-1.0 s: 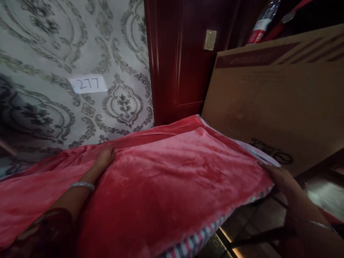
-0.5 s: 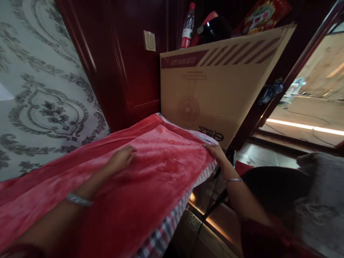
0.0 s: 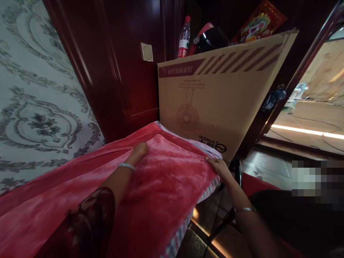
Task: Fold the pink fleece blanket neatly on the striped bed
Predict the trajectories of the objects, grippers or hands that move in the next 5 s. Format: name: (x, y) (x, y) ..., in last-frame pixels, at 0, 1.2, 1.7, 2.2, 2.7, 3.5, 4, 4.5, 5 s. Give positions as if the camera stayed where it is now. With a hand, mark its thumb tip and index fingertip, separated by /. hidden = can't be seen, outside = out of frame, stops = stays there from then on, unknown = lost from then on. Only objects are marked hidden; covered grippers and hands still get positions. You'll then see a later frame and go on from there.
pink fleece blanket: (134, 201) (149, 188) (137, 196) (138, 194) (144, 192) (145, 189) (107, 217) (101, 222) (72, 226)
left hand: (148, 146)/(147, 148) (150, 139)/(148, 140) (137, 144)/(133, 146) (136, 145)/(133, 146) (158, 139)/(153, 141) (150, 137)/(148, 137) (112, 159)/(109, 160) (115, 160)/(115, 158) (163, 229)/(169, 223)
right hand: (204, 158)/(208, 166) (205, 155)/(213, 165) (211, 148)/(215, 157) (207, 154)/(209, 162) (206, 155)/(207, 161) (205, 154)/(211, 163) (206, 154)/(211, 162) stops

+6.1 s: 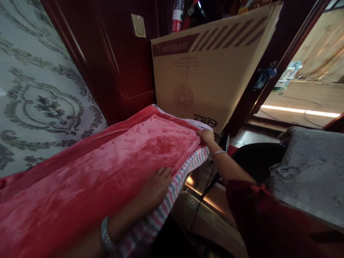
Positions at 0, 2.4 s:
pink fleece blanket: (89, 186) (36, 240)
left hand: (167, 182)/(172, 179) (123, 242)/(128, 239)

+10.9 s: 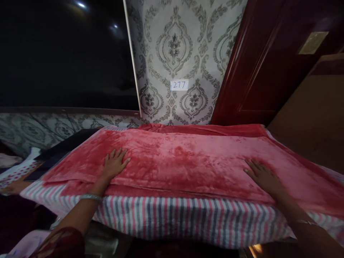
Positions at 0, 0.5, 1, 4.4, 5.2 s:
pink fleece blanket: (175, 161) (173, 166) (175, 165) (166, 161) (178, 157)

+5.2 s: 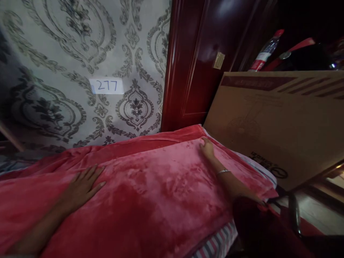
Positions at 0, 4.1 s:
pink fleece blanket: (126, 201) (111, 210)
left hand: (101, 182)/(102, 168) (164, 210)/(168, 197)
right hand: (200, 143)/(199, 138) (250, 158)/(249, 154)

